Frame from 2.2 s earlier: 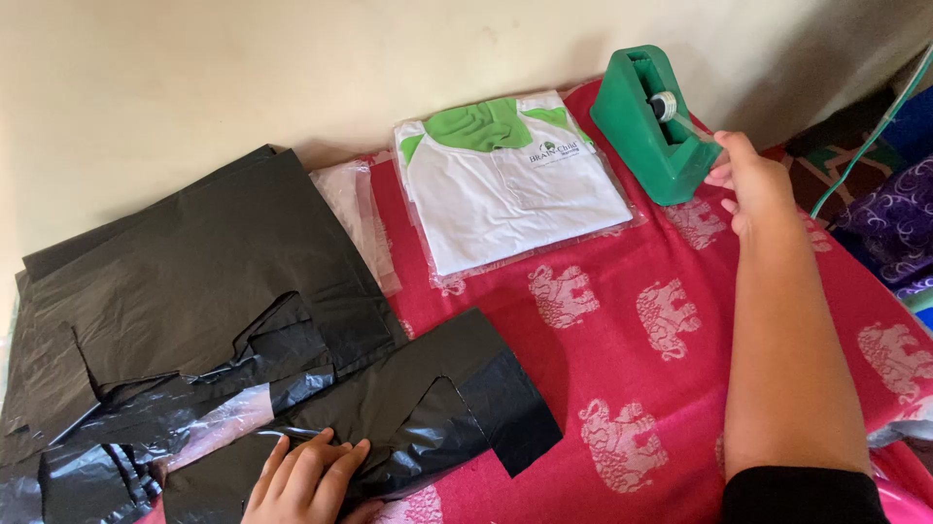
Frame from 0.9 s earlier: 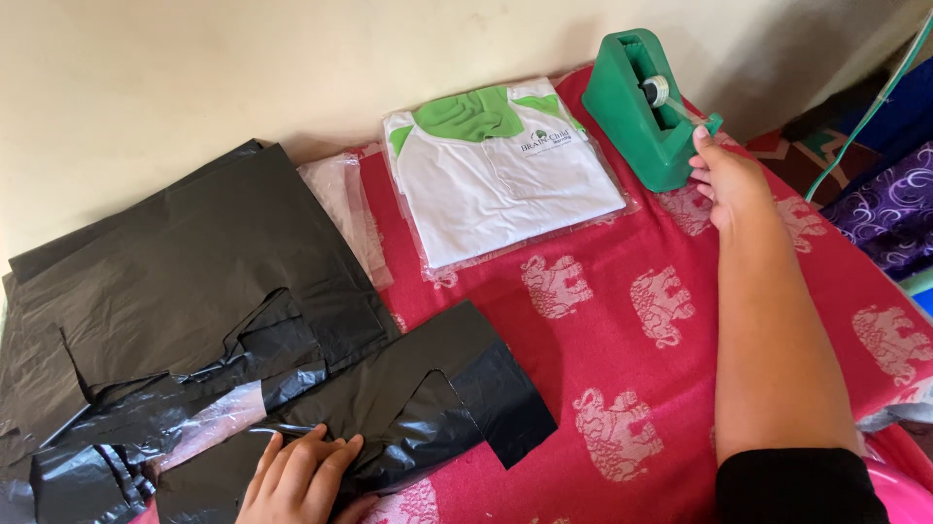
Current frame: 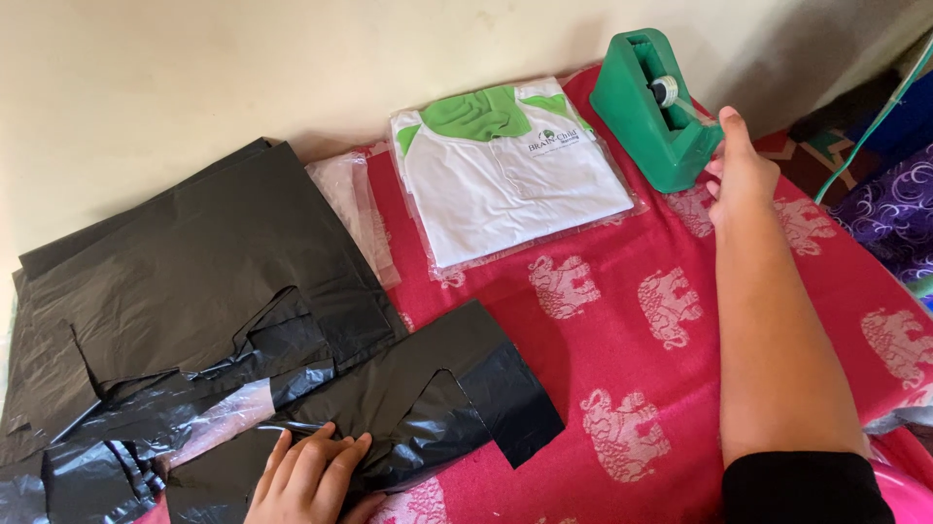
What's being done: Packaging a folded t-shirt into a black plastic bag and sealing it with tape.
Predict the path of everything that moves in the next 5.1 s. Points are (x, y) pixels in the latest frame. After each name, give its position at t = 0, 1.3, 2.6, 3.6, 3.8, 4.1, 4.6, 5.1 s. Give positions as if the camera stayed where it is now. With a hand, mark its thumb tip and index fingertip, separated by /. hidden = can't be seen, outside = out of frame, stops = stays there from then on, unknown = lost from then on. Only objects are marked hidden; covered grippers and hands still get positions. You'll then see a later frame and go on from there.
right hand: (734, 112)/(716, 140) (723, 134)/(712, 144) (713, 133)/(704, 157) (723, 123)/(705, 147) (728, 122)/(706, 142) (732, 112)/(711, 146) (733, 113)/(701, 145) (710, 117)/(700, 144)

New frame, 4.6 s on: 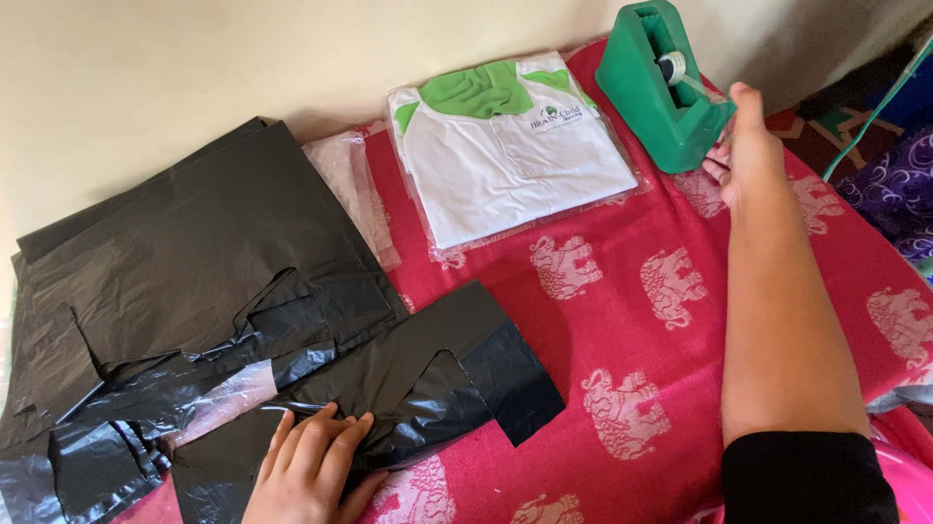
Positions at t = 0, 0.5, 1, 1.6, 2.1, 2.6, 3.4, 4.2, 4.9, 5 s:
black plastic-wrapped parcel: (367, 403) (369, 405) (369, 405) (370, 404) (370, 405) (369, 405) (359, 416) (358, 435) (391, 508) (390, 514)
strip of clear tape: (727, 99) (716, 97) (733, 103) (729, 103) (725, 106) (721, 109) (723, 129) outside (442, 419) (438, 431)
left hand: (383, 479)/(365, 417) (384, 478)/(365, 418) (382, 479)/(366, 418) (384, 478)/(365, 417) (382, 478)/(365, 417) (379, 477)/(364, 418) (357, 500)/(339, 422) (315, 457)/(337, 422) outside/(378, 457) outside/(381, 447)
right hand: (746, 86)/(711, 122) (722, 90)/(711, 121) (755, 104)/(728, 110) (741, 104)/(722, 125) (731, 112)/(719, 118) (725, 111)/(716, 126) (730, 128)/(730, 137) outside (467, 462)/(510, 427) (464, 486)/(514, 435)

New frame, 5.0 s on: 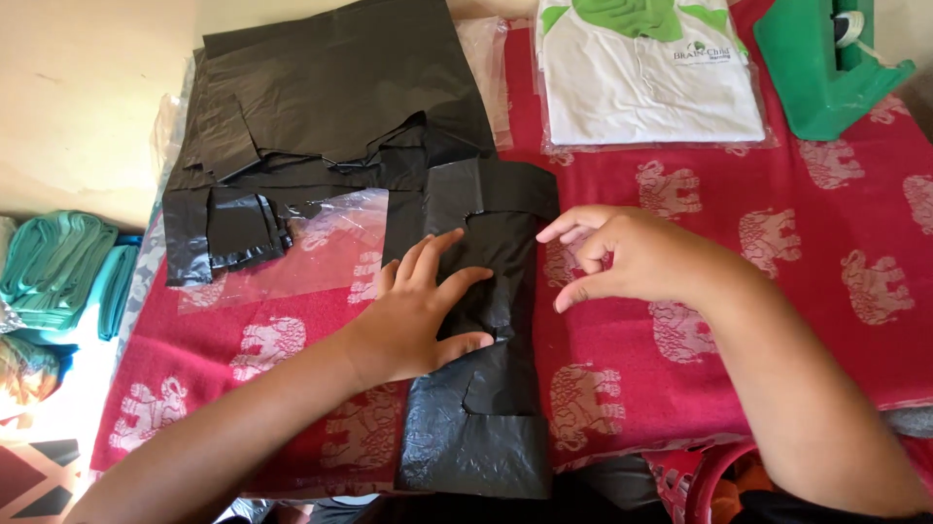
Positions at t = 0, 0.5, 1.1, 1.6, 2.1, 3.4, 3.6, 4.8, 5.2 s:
strip of clear tape: (548, 266) (499, 300) (509, 285) (517, 273) hidden hidden hidden (506, 305) (508, 298)
right hand: (558, 314)/(613, 293) (501, 338)/(528, 291) (500, 325)/(522, 277) (523, 310)/(562, 276) (505, 336)/(514, 277) (511, 331)/(505, 268) (513, 331)/(508, 270) (519, 261)/(527, 279) (511, 275)/(523, 275)

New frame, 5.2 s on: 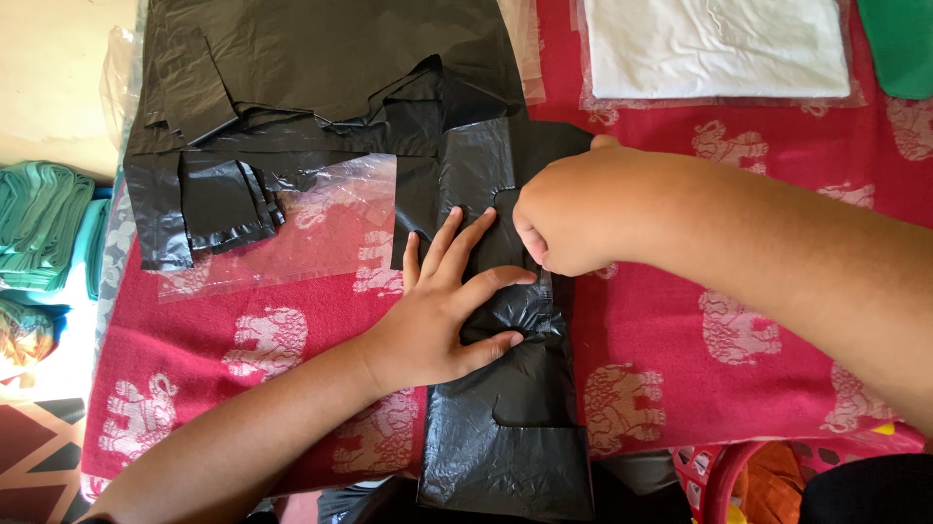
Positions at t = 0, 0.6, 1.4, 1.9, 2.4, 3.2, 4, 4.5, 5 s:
black plastic-wrapped parcel: (506, 310) (508, 309) (509, 309) (509, 310) (508, 311) (526, 329) (527, 282) (533, 266) (536, 259)
strip of clear tape: (544, 293) (547, 293) (546, 292) (548, 293) (547, 286) (560, 293) (563, 240) (569, 240) (573, 239)
left hand: (515, 340)/(527, 276) (514, 339)/(528, 283) (517, 339)/(524, 275) (517, 340)/(524, 279) (513, 338)/(517, 265) (420, 493)/(499, 454) (479, 427)/(500, 413) (486, 428)/(493, 411) (486, 421)/(496, 404)
right hand: (548, 265)/(562, 266) (556, 259)/(562, 266) (557, 260)/(563, 266) (557, 260)/(562, 265) (568, 171)/(574, 128) (637, 468)/(625, 444) (601, 417)/(582, 407) (603, 414)/(596, 406) (627, 419)/(600, 422)

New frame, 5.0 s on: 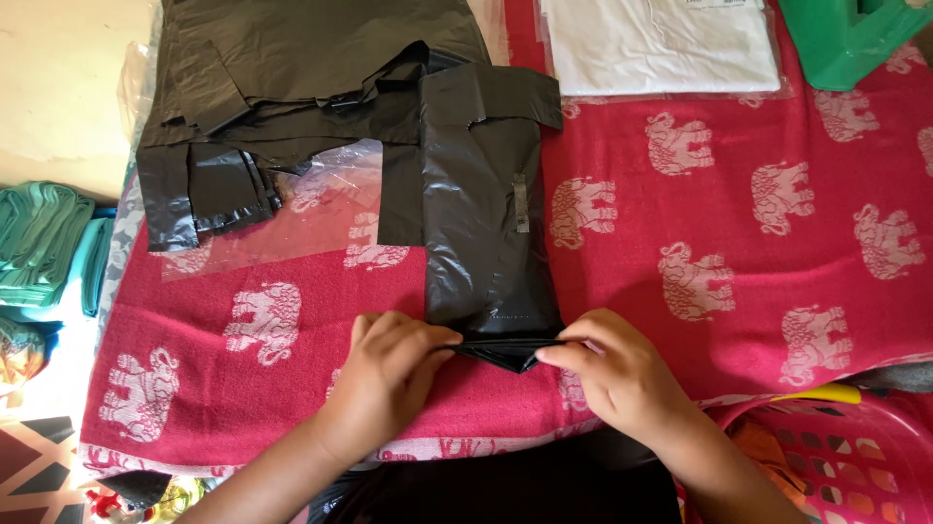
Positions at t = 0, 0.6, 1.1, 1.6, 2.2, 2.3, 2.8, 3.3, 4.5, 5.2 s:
black plastic-wrapped parcel: (487, 217) (491, 221) (493, 222) (491, 221) (489, 213) (490, 214) (492, 212) (524, 211) stops
strip of clear tape: (520, 204) (522, 206) (525, 206) (523, 206) (521, 205) (522, 206) (525, 211) (548, 223) stops
left hand: (447, 356)/(455, 339) (458, 382)/(467, 360) (464, 399)/(488, 367) (454, 393)/(465, 360) (447, 356)/(427, 331) (449, 353)/(422, 327) (438, 346)/(414, 333) (416, 295)/(388, 306) (489, 394)/(487, 323) (493, 399)/(493, 321)
right hand: (569, 352)/(544, 351) (556, 370)/(555, 359) (559, 374)/(564, 365) (567, 369)/(570, 367) (570, 350)/(566, 334) (570, 348)/(570, 335) (563, 352)/(563, 341) (523, 351)/(520, 346) (518, 355)/(519, 350) (530, 394)/(539, 353)

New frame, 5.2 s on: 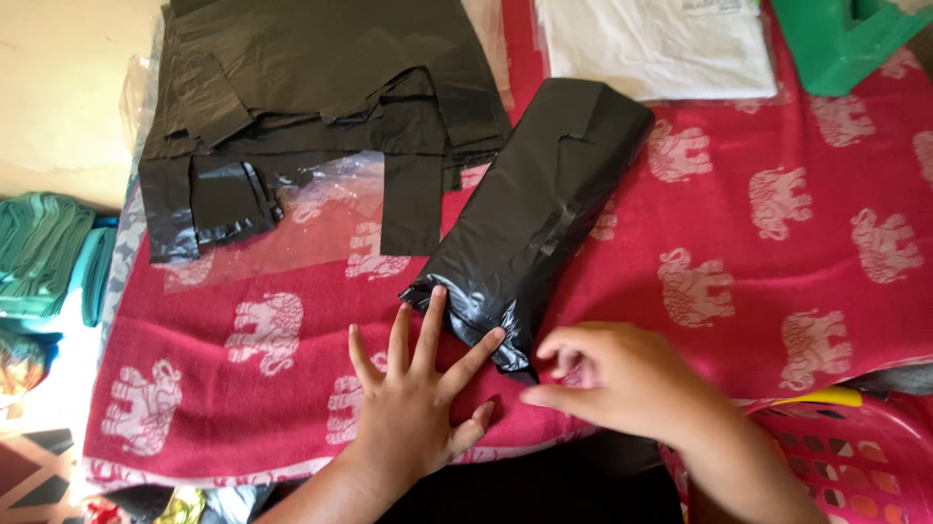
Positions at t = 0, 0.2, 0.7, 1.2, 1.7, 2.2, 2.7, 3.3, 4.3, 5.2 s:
black plastic-wrapped parcel: (528, 223) (521, 232) (514, 248) stops
strip of clear tape: (551, 233) (542, 240) (536, 256) stops
strip of clear tape: hidden hidden (898, 18) (894, 12) outside outside outside outside outside outside
left hand: (497, 407)/(496, 329) (495, 411)/(490, 332) (464, 355)/(487, 340) (479, 373)/(481, 342) (475, 363)/(483, 341) (480, 373)/(481, 341) stops
right hand: (534, 402)/(543, 360) (747, 249)/(732, 231) outside (914, 19)/(918, 40) (931, 12)/(930, 12) outside outside outside outside outside

